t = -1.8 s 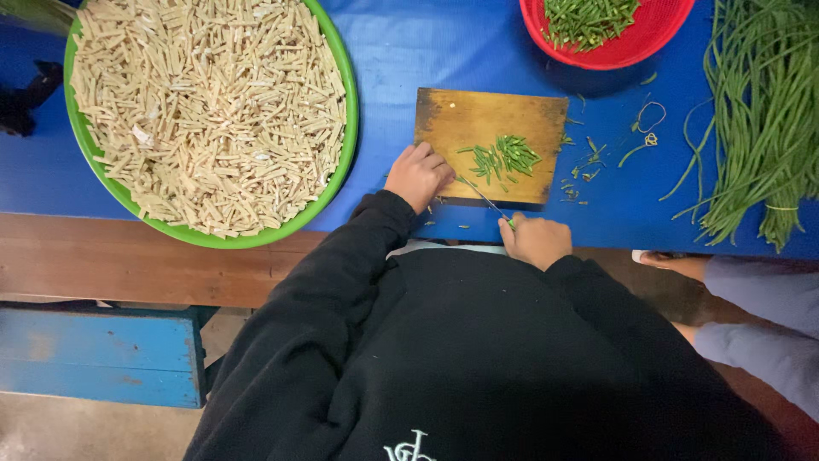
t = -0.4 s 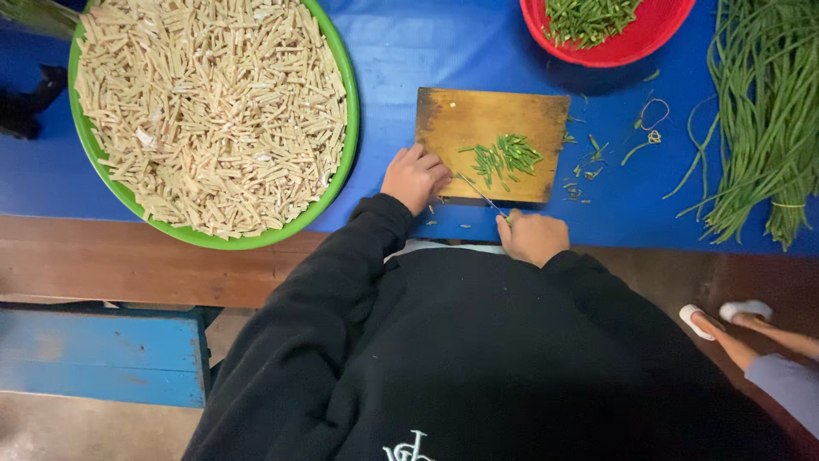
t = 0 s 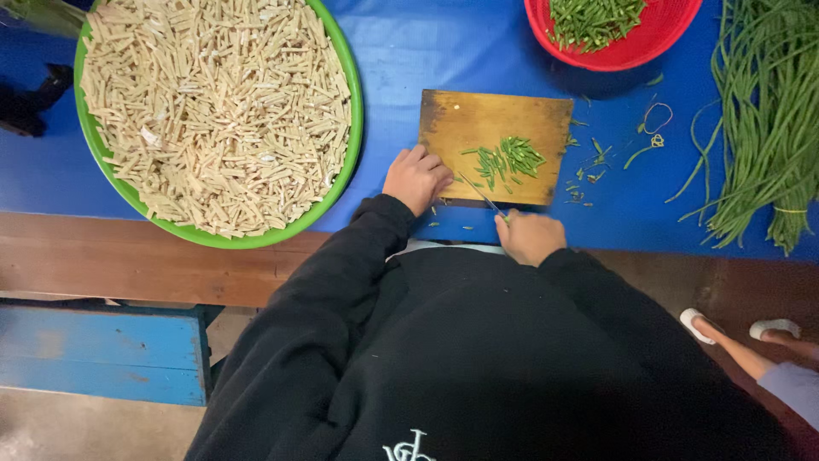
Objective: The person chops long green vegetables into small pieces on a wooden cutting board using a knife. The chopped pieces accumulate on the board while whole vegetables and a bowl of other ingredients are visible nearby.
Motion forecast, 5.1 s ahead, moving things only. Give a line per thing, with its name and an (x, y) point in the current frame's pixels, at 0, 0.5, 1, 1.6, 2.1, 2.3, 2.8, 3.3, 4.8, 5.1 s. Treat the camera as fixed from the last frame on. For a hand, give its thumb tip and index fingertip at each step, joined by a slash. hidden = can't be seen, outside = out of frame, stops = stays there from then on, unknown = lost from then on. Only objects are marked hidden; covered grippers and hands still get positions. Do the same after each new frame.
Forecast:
green-handled knife: (488, 201) (499, 199) (489, 205) (495, 208) (497, 193) (513, 194) (530, 191) (530, 167) (735, 146) outside
small pile of chopped beans: (514, 158) (514, 158) (514, 158) (514, 158) (514, 158) (507, 155) (503, 154) (502, 147) (475, 140) (475, 140)
left hand: (448, 180)/(446, 177) (461, 188)/(457, 176) (449, 184)/(446, 180) (443, 181)/(439, 177) (392, 213)/(387, 211) (395, 209)/(388, 193) (471, 199)/(450, 148) (499, 175)/(484, 126) (560, 194)/(549, 167) (619, 193)/(615, 168)
right hand: (499, 220)/(514, 225) (506, 217)/(521, 226) (501, 222)/(518, 228) (506, 226)/(522, 233) (511, 209)/(527, 210) (517, 204)/(531, 208) (541, 199)/(554, 208) (543, 173)/(558, 177) (724, 176)/(733, 192) outside

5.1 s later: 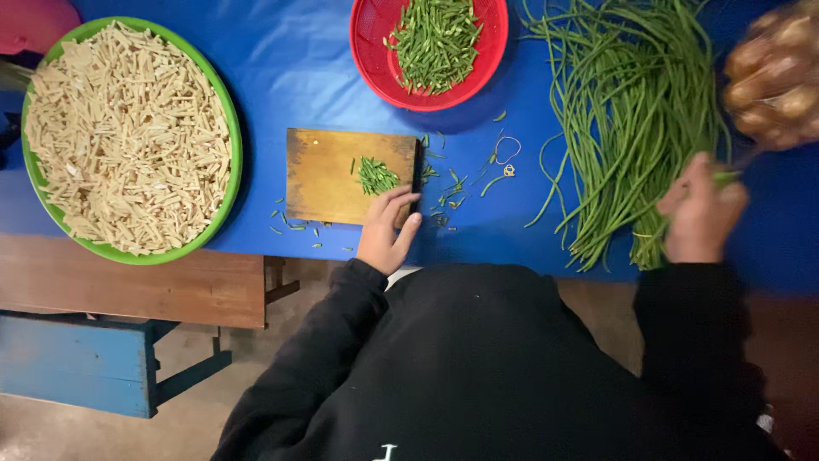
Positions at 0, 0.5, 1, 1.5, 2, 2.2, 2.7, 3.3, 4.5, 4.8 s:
green-handled knife: (738, 165) (583, 186) (409, 209) (307, 173) (318, 214) (323, 219) (337, 220) (334, 216) (320, 227) (330, 208)
whole long green bean: hidden (640, 185) (302, 251) (251, 232) (231, 226) (235, 232) (236, 236) (198, 216) (196, 186) (210, 195)
left hand: (417, 218)/(414, 196) (469, 233)/(457, 162) (257, 265)/(265, 266) (233, 239)/(241, 252) (225, 228)/(231, 243) (231, 232)/(236, 249) (231, 235)/(237, 252) (191, 217)/(203, 229) (188, 191)/(200, 182) (206, 197)/(214, 190)
right hand: (699, 160)/(689, 180) (740, 246)/(719, 273) (381, 261)/(375, 263) (305, 212)/(308, 217) (320, 235)/(336, 238) (326, 239)/(341, 239) (342, 241)/(356, 241) (343, 238)/(355, 236) (322, 239)/(340, 243) (333, 222)/(353, 233)

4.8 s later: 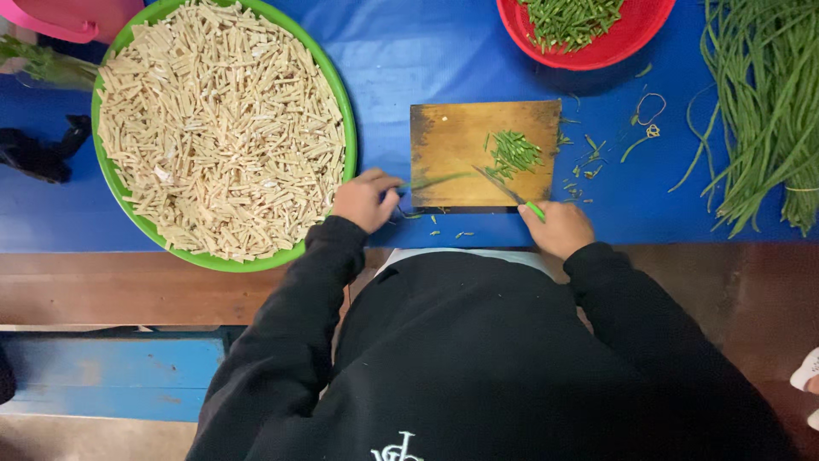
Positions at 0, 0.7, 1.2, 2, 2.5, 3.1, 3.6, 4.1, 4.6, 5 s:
green-handled knife: (511, 193) (504, 207) (511, 214) (508, 216) (503, 209) (500, 210) (492, 205) (507, 206) (505, 212) (496, 204)
whole long green bean: (397, 188) (394, 182) (392, 183) (390, 184) (387, 182) (380, 184) (374, 184) (380, 183) (390, 181) (391, 180)
left hand: (395, 190)/(400, 182) (430, 187)/(430, 177) (470, 189)/(465, 189) (470, 187)/(461, 190) (467, 188)/(459, 188) (460, 188)/(455, 188) (458, 189)/(455, 187) (454, 191)/(450, 188) (464, 192)/(461, 188) (454, 194)/(458, 186)
right hand: (523, 208)/(534, 218) (514, 226)/(529, 239) (520, 233)/(534, 240) (520, 236)/(534, 242) (511, 228)/(524, 230) (512, 227)/(529, 234) (502, 222)/(520, 224) (517, 225)/(531, 233) (518, 228)/(535, 231) (511, 223)/(526, 222)

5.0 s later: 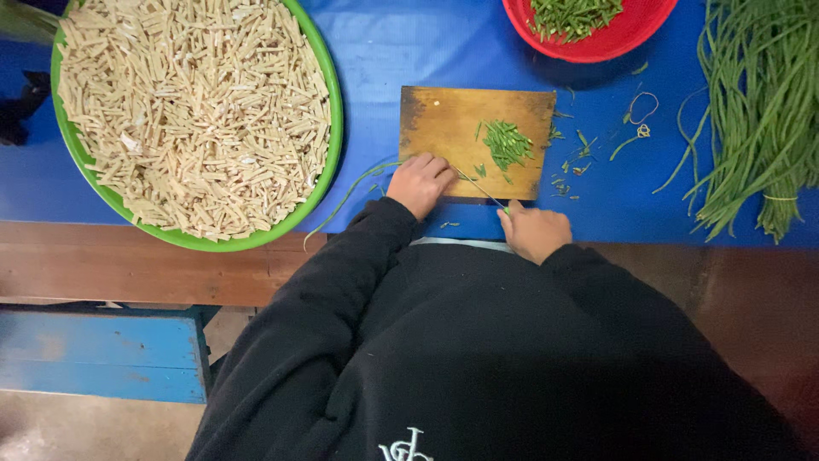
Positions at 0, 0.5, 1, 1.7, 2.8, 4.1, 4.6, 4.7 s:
green-handled knife: (488, 195) (503, 201) (497, 206) (502, 206) (482, 195) (492, 198) (504, 206) (504, 202)
right hand: (502, 214)/(517, 214) (511, 223)/(525, 233) (508, 223)/(525, 228) (510, 223)/(524, 235) (494, 215)/(510, 218) (502, 216)/(520, 219) (516, 226)/(531, 230) (516, 224)/(531, 230)

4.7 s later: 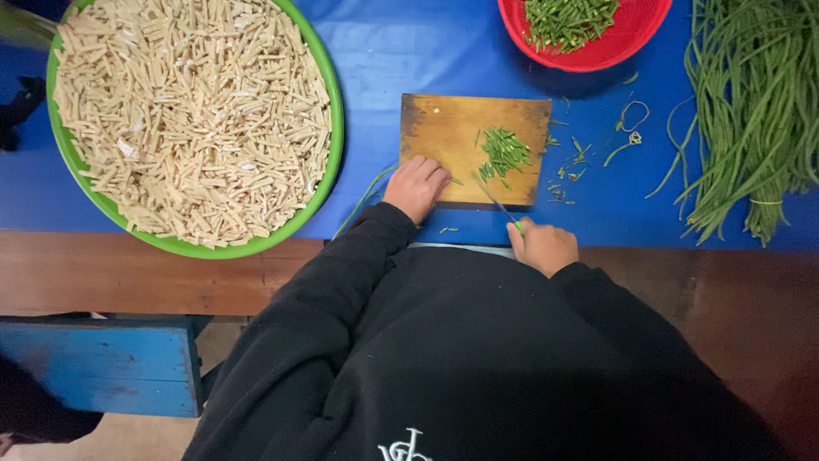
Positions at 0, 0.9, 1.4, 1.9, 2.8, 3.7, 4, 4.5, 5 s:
green-handled knife: (500, 206) (491, 202) (500, 211) (493, 206) (490, 206) (487, 206) (477, 197) (488, 204) (487, 204)
whole long green bean: (376, 181) (384, 186) (372, 190) (380, 195) (363, 199) (359, 196) (357, 195) (356, 193) (372, 177)
right hand: (512, 227)/(526, 233) (502, 221)/(519, 225) (513, 231)/(528, 236) (503, 223)/(518, 230) (501, 223)/(516, 227) (500, 224)/(517, 231) (486, 214)/(504, 218) (497, 220)/(511, 231) (500, 227)/(516, 233)

